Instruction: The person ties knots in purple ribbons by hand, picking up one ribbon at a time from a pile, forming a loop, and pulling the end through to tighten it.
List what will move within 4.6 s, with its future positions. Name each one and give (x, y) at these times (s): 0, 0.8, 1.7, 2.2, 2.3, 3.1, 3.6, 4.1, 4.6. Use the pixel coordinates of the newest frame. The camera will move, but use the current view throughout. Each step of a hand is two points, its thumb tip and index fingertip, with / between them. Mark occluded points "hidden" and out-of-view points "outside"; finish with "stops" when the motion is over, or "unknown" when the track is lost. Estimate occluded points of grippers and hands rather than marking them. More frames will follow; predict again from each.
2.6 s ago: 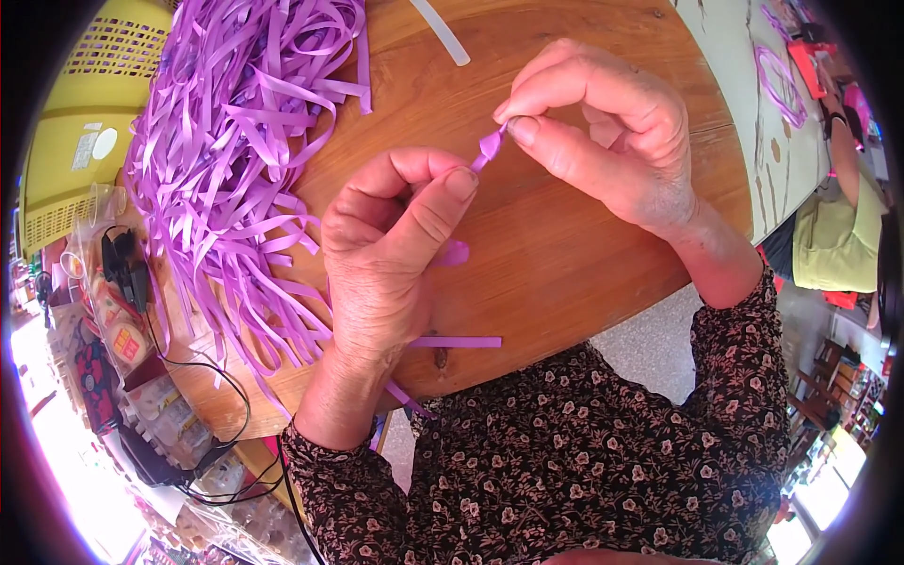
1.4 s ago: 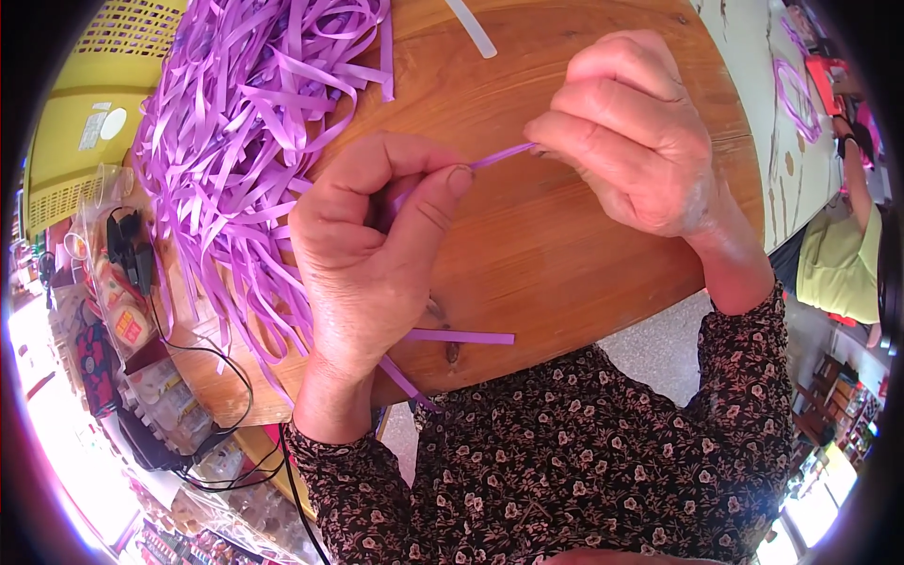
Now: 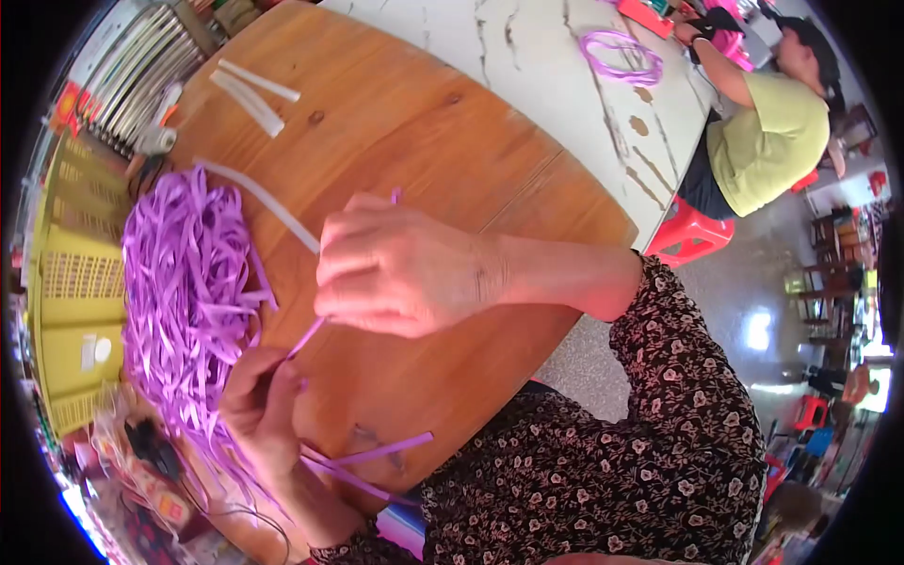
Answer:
purple ribbon with clasp: (307, 338) (396, 172) (371, 324) (331, 359) (334, 356) (362, 374) (340, 351) (326, 356) (329, 356)
left hand: (282, 367)/(279, 353) (173, 456)/(169, 445) (292, 359)/(264, 339) (321, 367)/(307, 352) (326, 368)/(314, 356) (350, 379)/(345, 383) (331, 366)/(328, 358) (316, 370)/(300, 358) (328, 367)/(311, 357)
right hand: (346, 313)/(346, 305) (607, 42)/(596, 33) (392, 224)/(352, 173) (350, 354)/(313, 338) (354, 371)/(311, 349) (367, 374)/(342, 370) (354, 358)/(328, 344) stops

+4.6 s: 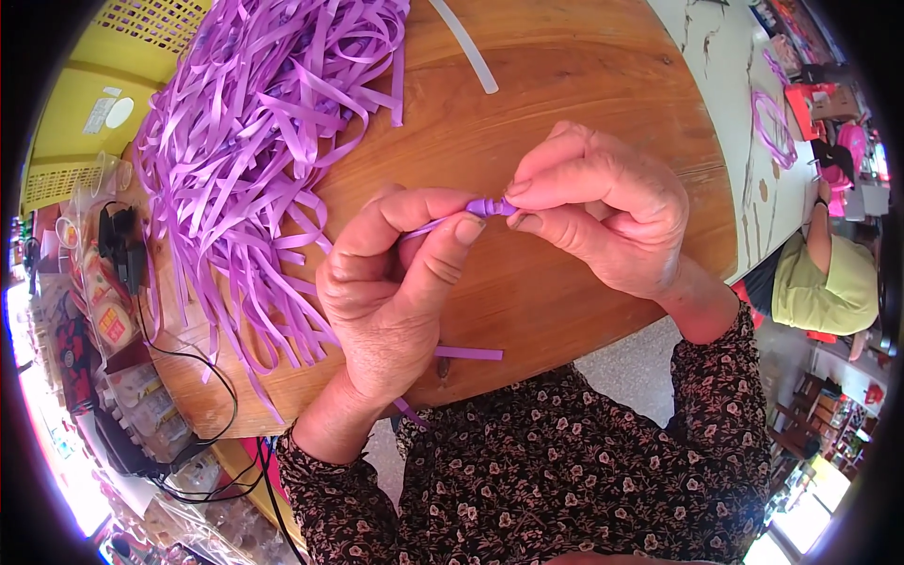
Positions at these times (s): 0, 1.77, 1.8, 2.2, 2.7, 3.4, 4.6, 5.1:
purple ribbon with clasp: (489, 208) (497, 212) (496, 212) (500, 212) (505, 215) (511, 231) (495, 213) (494, 221)
left hand: (469, 222)/(460, 196) (476, 226)/(469, 208) (475, 227)/(469, 209) (479, 230)/(473, 215) (479, 238)/(472, 215) (481, 245)/(486, 235) (455, 224)/(466, 209) (482, 232)/(478, 221)
right hand: (523, 222)/(522, 196) (526, 220)/(516, 207) (526, 221)/(518, 207) (530, 226)/(522, 205) (530, 226)/(525, 209) (531, 235)/(525, 211) (518, 224)/(509, 192) (507, 227)/(507, 210)

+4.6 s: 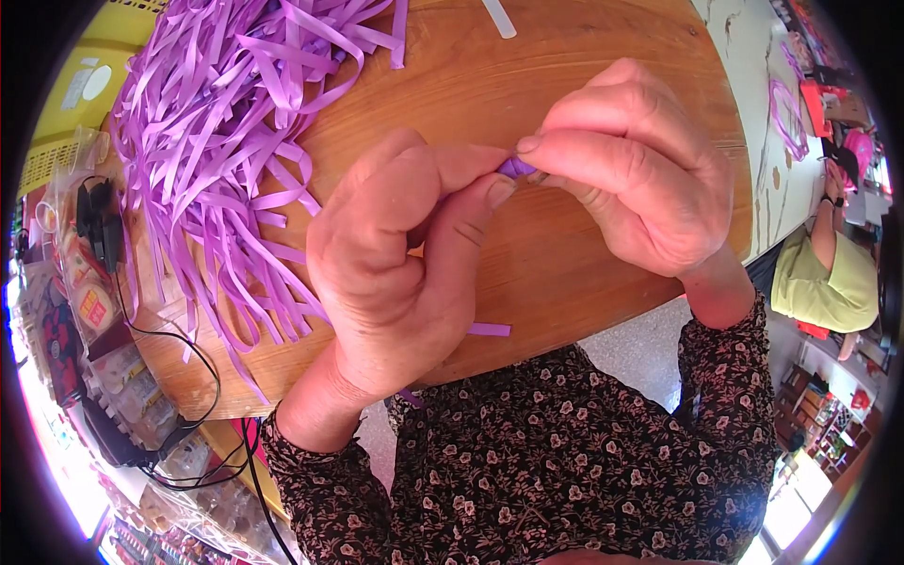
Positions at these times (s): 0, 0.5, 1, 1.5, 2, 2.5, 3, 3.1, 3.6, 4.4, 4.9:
purple ribbon with clasp: (517, 167) (514, 178) (513, 141) (525, 152) (538, 178) (465, 132) (469, 128) (470, 128) (529, 126) (728, 79) (792, 115)
left hand: (465, 179)/(480, 161) (498, 190)/(496, 176) (468, 139)/(492, 144) (494, 158)/(517, 162) (514, 197)/(511, 186) (516, 231)/(531, 195) (497, 262)/(532, 206) (493, 250)/(528, 199) (474, 156)/(492, 136) (421, 154)/(412, 98) (444, 162)/(454, 142)
right hand: (542, 182)/(539, 141) (530, 185)/(533, 163) (527, 175)/(510, 91) (547, 164)/(527, 119) (560, 193)/(555, 139) (561, 239)/(567, 199) (558, 228)/(564, 239) (547, 207)/(550, 235) (577, 119)/(552, 128) (799, 77)/(794, 69) (694, 23)/(680, 3)

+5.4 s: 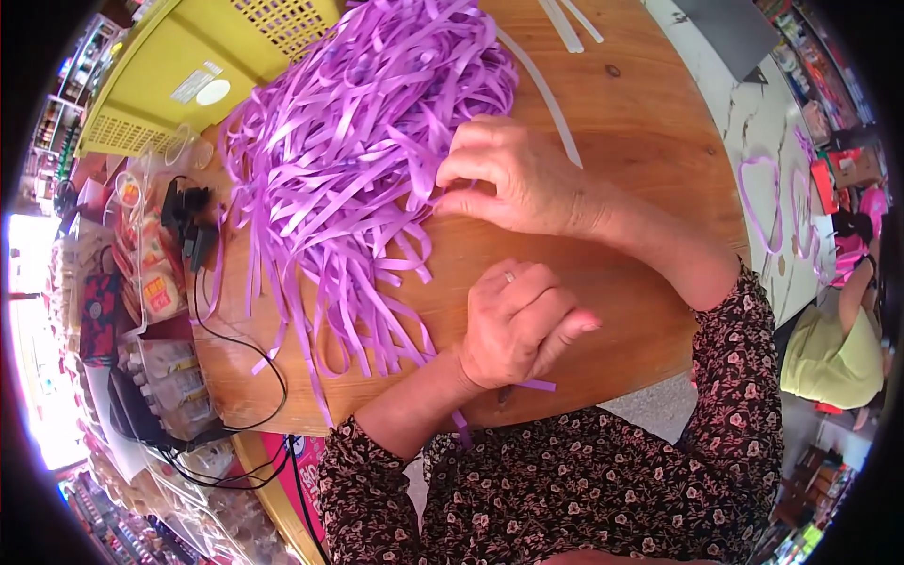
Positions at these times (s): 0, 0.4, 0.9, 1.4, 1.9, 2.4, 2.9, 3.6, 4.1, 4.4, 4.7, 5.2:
purple ribbon with clasp: (428, 198) (421, 163) (619, 215) (616, 273) (578, 249) (573, 243) (568, 232) (562, 236) (567, 228) (579, 257) (568, 248) (562, 265)
left hand: (589, 318)/(569, 308) (578, 289)/(561, 287) (549, 276)/(542, 236) (593, 291)/(595, 262) (583, 247)/(593, 204) (566, 241)/(568, 197) (541, 236)/(543, 232) (546, 241)/(545, 236) (563, 250)/(562, 241) (555, 255)/(556, 247) (544, 249)/(545, 241) (534, 241)/(537, 235)
right hand: (449, 204)/(451, 182) (470, 184)/(471, 176) (696, 238)/(680, 230) (637, 269)/(636, 259) (616, 250)/(615, 238) (603, 239)/(599, 228) (603, 229)/(599, 209) (587, 249)/(584, 231) (605, 244)/(583, 223) (606, 256)/(591, 218) (587, 267)/(567, 226) (593, 282)/(581, 270)

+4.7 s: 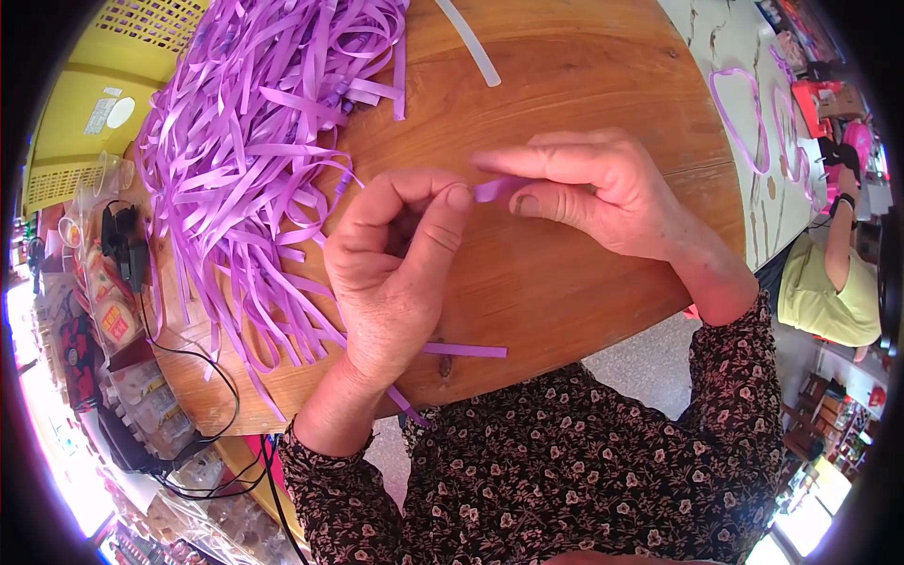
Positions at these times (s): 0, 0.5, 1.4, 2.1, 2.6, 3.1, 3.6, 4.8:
purple ribbon with clasp: (492, 189) (489, 213) (466, 175) (467, 191) (496, 228) (482, 210) (495, 198) (491, 198)
left hand: (456, 196)/(456, 186) (447, 187)/(448, 179) (483, 199)/(472, 173) (471, 193)/(472, 179) (500, 222)/(500, 212) (491, 214)/(485, 204) (500, 208)/(495, 193) (483, 217)/(481, 193)
right hand: (523, 213)/(485, 160) (537, 230)/(517, 217) (506, 192)/(482, 162) (512, 195)/(480, 172) (535, 226)/(509, 198) (514, 222)/(507, 195) (525, 187)/(527, 189) (523, 202)/(514, 190)

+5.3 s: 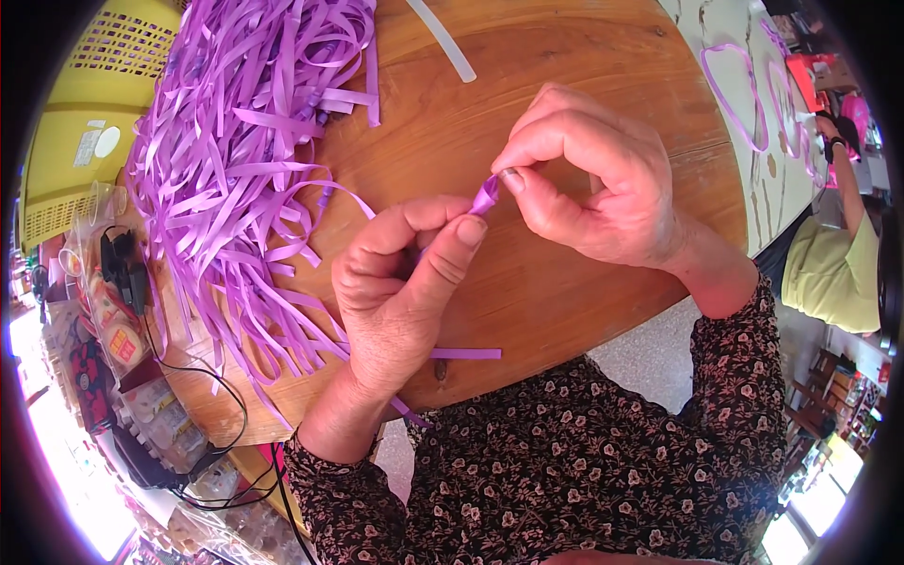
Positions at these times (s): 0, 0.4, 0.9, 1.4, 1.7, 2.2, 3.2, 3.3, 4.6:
purple ribbon with clasp: (484, 198) (482, 197) (476, 214) (479, 206) (458, 199) (475, 203) (367, 210) (369, 206) (483, 161)
left hand: (469, 231)/(467, 209) (460, 227)/(460, 213) (466, 226)/(466, 216) (434, 224)/(432, 225) (426, 219)/(422, 212) (442, 223)/(441, 216) (94, 300)/(99, 272) (101, 298)/(107, 270) (459, 188)/(456, 174)
right hand: (518, 171)/(514, 163) (517, 170)/(504, 153) (514, 220)/(498, 196) (536, 190)/(526, 177) (521, 199)/(494, 133) (510, 210)/(504, 180) (571, 156)/(564, 138) (581, 147)/(573, 128) (552, 149)/(534, 128)

